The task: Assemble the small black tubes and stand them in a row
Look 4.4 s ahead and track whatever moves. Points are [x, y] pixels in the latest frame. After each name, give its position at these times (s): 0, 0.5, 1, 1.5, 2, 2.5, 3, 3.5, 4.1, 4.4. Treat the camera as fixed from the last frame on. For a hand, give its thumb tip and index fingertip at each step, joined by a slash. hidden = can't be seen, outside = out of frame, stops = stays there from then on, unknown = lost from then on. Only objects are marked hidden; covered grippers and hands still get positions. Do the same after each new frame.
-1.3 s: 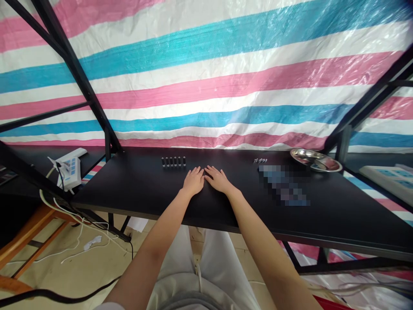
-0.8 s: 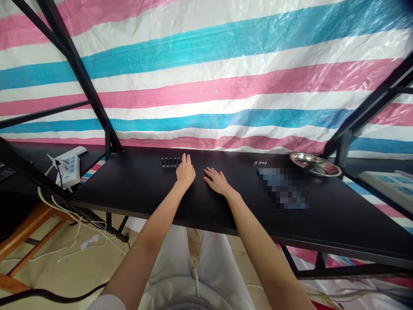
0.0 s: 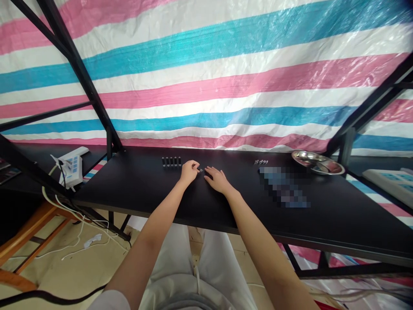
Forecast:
small black tube: [199, 170] [203, 167] [197, 168] hidden hidden hidden [219, 157] stops
small clear vial: hidden hidden [210, 165] [202, 168] [201, 163] [205, 169] hidden hidden [223, 154] [224, 155]
left hand: [196, 166]/[199, 166] [203, 170]/[203, 166] [201, 168]/[201, 166] [205, 170]/[204, 170] [200, 165]/[204, 164] [205, 172]/[209, 168] [199, 170]/[202, 170] [200, 172]/[203, 173] [201, 172]/[204, 174] [197, 171]/[200, 170]
right hand: [205, 175]/[203, 169] [210, 164]/[208, 166] [217, 162]/[215, 164] [207, 168]/[206, 170] [202, 170]/[202, 171] [203, 176]/[205, 180] [217, 161]/[219, 162] [220, 157]/[221, 158] [222, 158]/[222, 159] [222, 161]/[223, 158]

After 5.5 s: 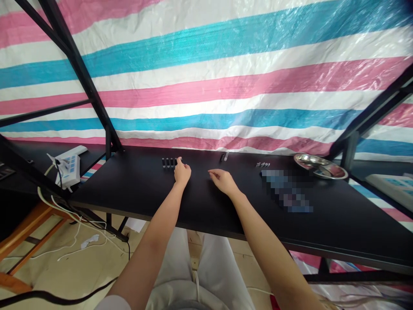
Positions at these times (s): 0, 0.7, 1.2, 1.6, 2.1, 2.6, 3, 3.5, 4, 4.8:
small black tube: hidden [207, 175] [209, 172] [210, 172] [208, 172] [208, 171] [204, 171] [208, 174] [222, 160] [222, 161]
small clear vial: hidden hidden hidden hidden hidden [213, 162] [208, 167] hidden hidden [227, 159]
left hand: [186, 165]/[183, 158] [213, 179]/[212, 175] [209, 174]/[208, 173] [207, 172]/[207, 178] [205, 167]/[204, 177] [206, 170]/[203, 173] [206, 171]/[204, 172] [204, 174]/[206, 173] [202, 174]/[205, 176] [204, 175]/[206, 177]
right hand: [211, 174]/[207, 173] [213, 167]/[211, 166] [214, 166]/[214, 164] [213, 166]/[214, 164] [213, 164]/[214, 163] [220, 163]/[218, 163] [207, 174]/[207, 172] [207, 177]/[210, 178] [222, 162]/[223, 163] [226, 162]/[226, 161]

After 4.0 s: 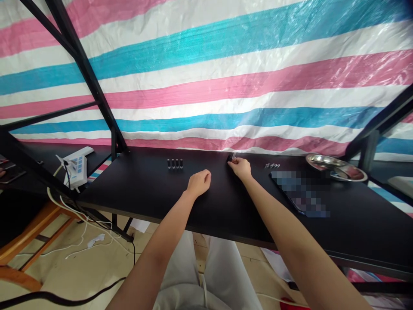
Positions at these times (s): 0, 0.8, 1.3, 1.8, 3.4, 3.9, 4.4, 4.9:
small black tube: [181, 164] [181, 164] [181, 164] hidden [212, 170] [214, 170] [211, 171] [210, 170]
left hand: [209, 176]/[212, 177] [211, 176]/[213, 178] [208, 173]/[207, 165] [192, 166]/[177, 156] [210, 166]/[207, 168] [210, 171]/[210, 168] [205, 167]/[207, 176] [203, 164]/[206, 178]
right hand: [229, 163]/[230, 164] [233, 163]/[233, 162] [234, 166]/[236, 164] [218, 172]/[215, 170] [219, 167]/[215, 164] [221, 166]/[221, 163] stops

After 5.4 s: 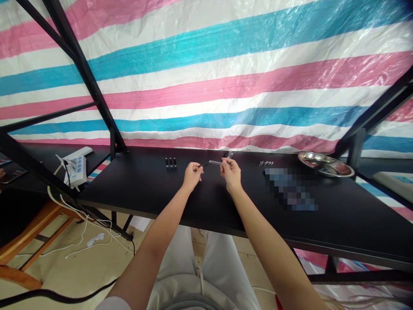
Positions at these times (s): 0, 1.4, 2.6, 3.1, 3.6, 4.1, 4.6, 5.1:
small black tube: [203, 165] [223, 164] [225, 164] [225, 164] hidden hidden hidden hidden
small black tube: [175, 162] [175, 162] [175, 162] [175, 162] [182, 162] [189, 163] [196, 163] [206, 174]
small clear vial: [216, 162] hidden [230, 162] stops
left hand: [203, 166]/[200, 167] [202, 172]/[205, 169] [202, 172]/[205, 170] [200, 172]/[203, 169] [185, 166]/[176, 155] [182, 165]/[174, 155] [198, 166]/[195, 167] [211, 175]/[207, 174]
right hand: [223, 160]/[222, 160] [221, 165]/[223, 167] [230, 165]/[230, 164] [229, 166]/[231, 163] [222, 165]/[220, 162] [219, 168]/[216, 165] [217, 168]/[215, 166] [213, 166]/[212, 166]

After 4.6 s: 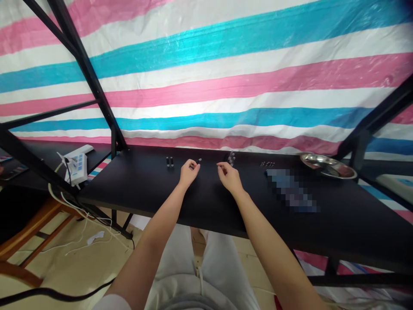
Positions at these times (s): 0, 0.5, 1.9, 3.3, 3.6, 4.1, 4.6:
small black tube: [197, 163] [207, 173] [211, 169] [208, 171] [211, 170] [225, 170] [225, 169]
left hand: [199, 165]/[196, 166] [212, 175]/[208, 174] [210, 168]/[209, 168] [209, 172]/[212, 170] [208, 173]/[211, 169] [207, 174]/[210, 172] [207, 174]/[210, 172]
right hand: [219, 167]/[216, 165] [214, 166]/[213, 166] [213, 168]/[211, 170] [210, 174]/[211, 176] [212, 172]/[212, 174] [223, 169]/[224, 171] [224, 168]/[225, 170]

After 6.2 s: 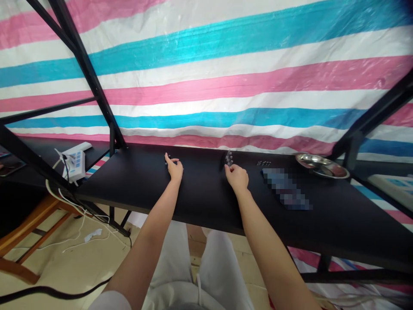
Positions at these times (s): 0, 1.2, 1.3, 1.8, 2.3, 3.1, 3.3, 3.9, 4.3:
small black tube: hidden [179, 162] [181, 163] [205, 167] [204, 163] [199, 169] [196, 161] [188, 160] [188, 160]
small black tube: [167, 159] [167, 159] [167, 159] [167, 159] [178, 158] [193, 158] [184, 156] [173, 155] [175, 156]
right hand: [226, 166]/[227, 173] [225, 166]/[227, 173] [224, 165]/[226, 174] [208, 167]/[205, 168] [208, 166]/[204, 165] [201, 169]/[199, 167] [197, 167]/[197, 166] [187, 164]/[188, 164] [188, 167]/[189, 164]

